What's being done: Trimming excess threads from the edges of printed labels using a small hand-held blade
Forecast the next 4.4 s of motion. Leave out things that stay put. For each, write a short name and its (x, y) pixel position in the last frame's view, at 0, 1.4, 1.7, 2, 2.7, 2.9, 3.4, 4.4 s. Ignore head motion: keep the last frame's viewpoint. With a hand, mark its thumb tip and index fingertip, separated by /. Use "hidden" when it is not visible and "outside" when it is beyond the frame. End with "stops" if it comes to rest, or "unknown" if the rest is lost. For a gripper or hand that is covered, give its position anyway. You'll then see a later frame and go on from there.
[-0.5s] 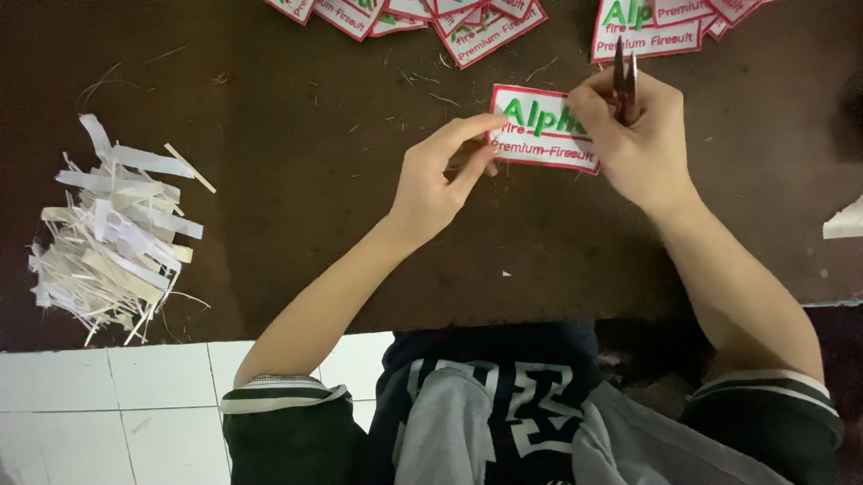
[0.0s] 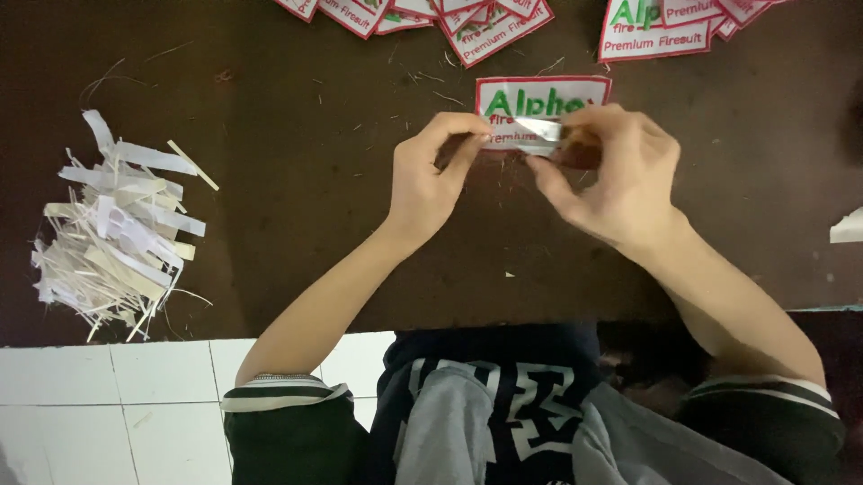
red-bordered white Alpha label: (542, 116) (547, 118) (548, 122) (556, 129) (548, 135) (547, 136) (530, 118) (537, 143)
small metal thread snips: (560, 133) (538, 148) (569, 137) (601, 116) (593, 128) (587, 128) (531, 147) (572, 128)
left hand: (482, 136)/(489, 132) (487, 147)/(500, 142) (484, 150)/(491, 147) (480, 146)/(489, 147) (502, 154)/(504, 144) (492, 154)/(499, 149) (474, 134)/(483, 137) (461, 119)/(466, 120)
right hand: (531, 152)/(572, 119) (529, 158)/(542, 143) (537, 154)/(578, 69) (564, 105)/(590, 125) (558, 116)/(589, 136) (552, 119)/(580, 134) (533, 163)/(543, 141) (543, 141)/(571, 135)

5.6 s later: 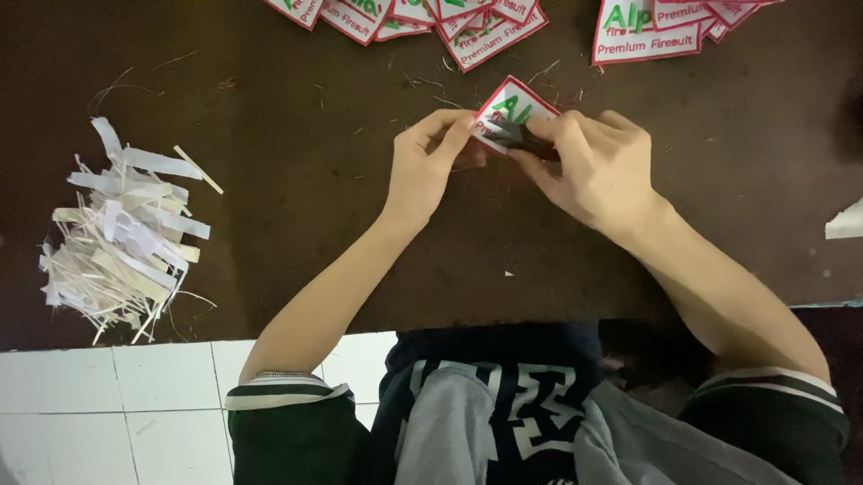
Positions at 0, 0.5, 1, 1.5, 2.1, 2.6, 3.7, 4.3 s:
red-bordered white Alpha label: (523, 128) (530, 130) (529, 141) (522, 154) (527, 167) (509, 166) (488, 166) (489, 174)
small metal thread snips: (523, 137) (524, 138) (534, 130) (561, 110) (568, 135) (560, 139) (533, 136) (551, 115)
left hand: (469, 119)/(482, 119) (473, 126)/(493, 120) (481, 131)/(495, 119) (480, 136)/(497, 128) (484, 139)/(492, 131) (455, 123)/(462, 131) (479, 136)/(495, 144) (482, 143)/(495, 150)
right hand: (527, 149)/(539, 124) (526, 151)/(533, 134) (535, 143)/(542, 125) (544, 130)/(579, 100) (548, 135)/(553, 140) (536, 137)/(540, 144) (520, 141)/(538, 120) (538, 116)/(560, 108)

